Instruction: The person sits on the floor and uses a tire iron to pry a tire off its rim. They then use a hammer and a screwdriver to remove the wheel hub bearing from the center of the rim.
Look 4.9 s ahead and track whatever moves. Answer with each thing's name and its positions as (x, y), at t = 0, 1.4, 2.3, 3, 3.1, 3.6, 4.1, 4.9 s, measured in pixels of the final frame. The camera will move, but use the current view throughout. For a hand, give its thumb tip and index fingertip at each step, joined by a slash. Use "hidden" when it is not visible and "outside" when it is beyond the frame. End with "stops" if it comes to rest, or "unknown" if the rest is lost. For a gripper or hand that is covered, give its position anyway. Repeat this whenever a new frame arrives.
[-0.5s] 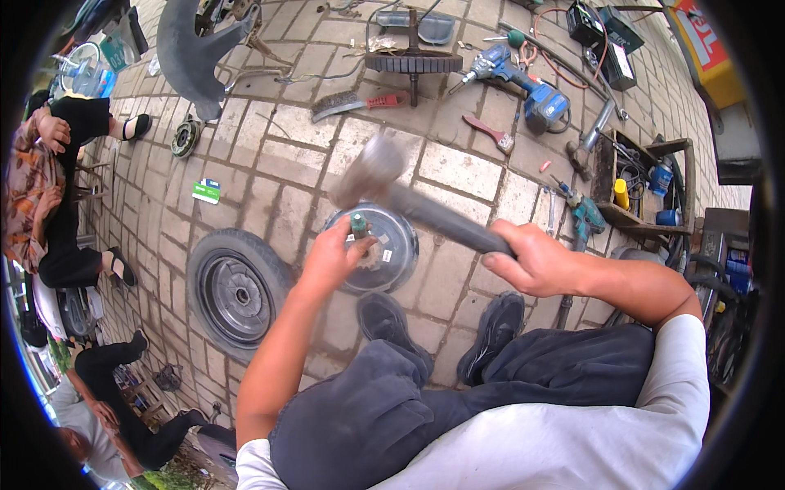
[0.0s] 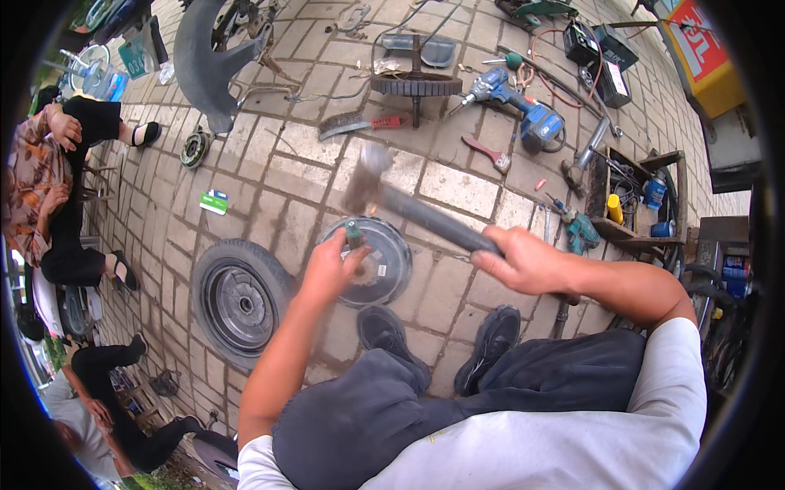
long-handled metal hammer: (448, 228) (374, 191) (506, 245) (472, 206) (451, 227) (401, 257) (416, 292) (392, 266)
green-handled screwdriver: (355, 239) (304, 263) (411, 248) (315, 272) (309, 287) (294, 305) (293, 300) (296, 285)
left hand: (366, 250)/(357, 239) (348, 252)/(339, 243) (384, 264)/(382, 248) (324, 276)/(316, 262) (325, 295)/(314, 280) (337, 300)/(324, 286) (342, 280)/(326, 264) (327, 257)/(319, 242)
right hand: (478, 256)/(490, 252) (425, 223)/(459, 217) (513, 280)/(522, 272) (505, 240)/(517, 232) (489, 256)/(501, 241) (450, 275)/(465, 258) (458, 297)/(469, 270) (433, 282)/(449, 257)

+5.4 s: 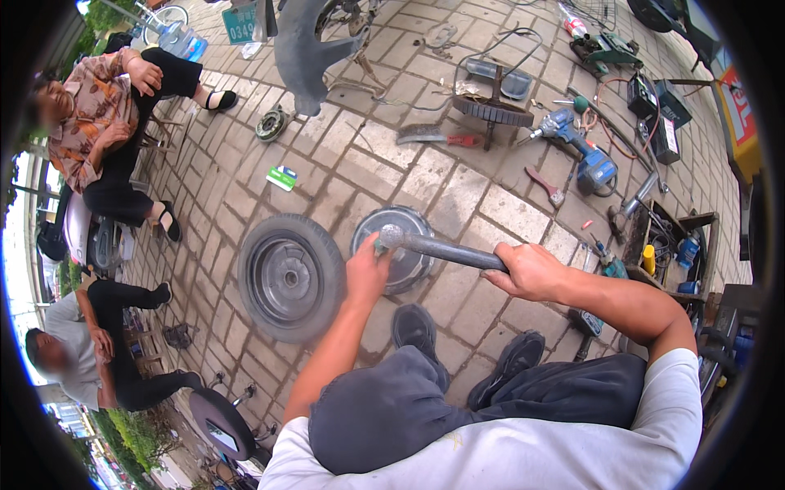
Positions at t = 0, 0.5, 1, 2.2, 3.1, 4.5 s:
long-handled metal hammer: (460, 254) (507, 220) (575, 226) (578, 236) stops
green-handled screwdriver: (381, 247) (369, 231) (568, 281) stops
round metal wheel hub drum: (394, 250) (394, 250) (396, 244) (317, 231) (357, 191) (397, 183)
small ring bearing: hidden hidden hidden (394, 241) (394, 241) (440, 242)
left hand: (386, 252)/(379, 235) (356, 218)/(357, 217) (402, 260)/(383, 229) (291, 222)/(317, 211) (356, 191)/(338, 172) (402, 245)/(446, 240)
right hand: (489, 280)/(504, 264) (519, 242)/(532, 247) (578, 253)/(586, 235) (525, 282)/(522, 259) (533, 293)/(533, 270) (523, 295)/(525, 279)

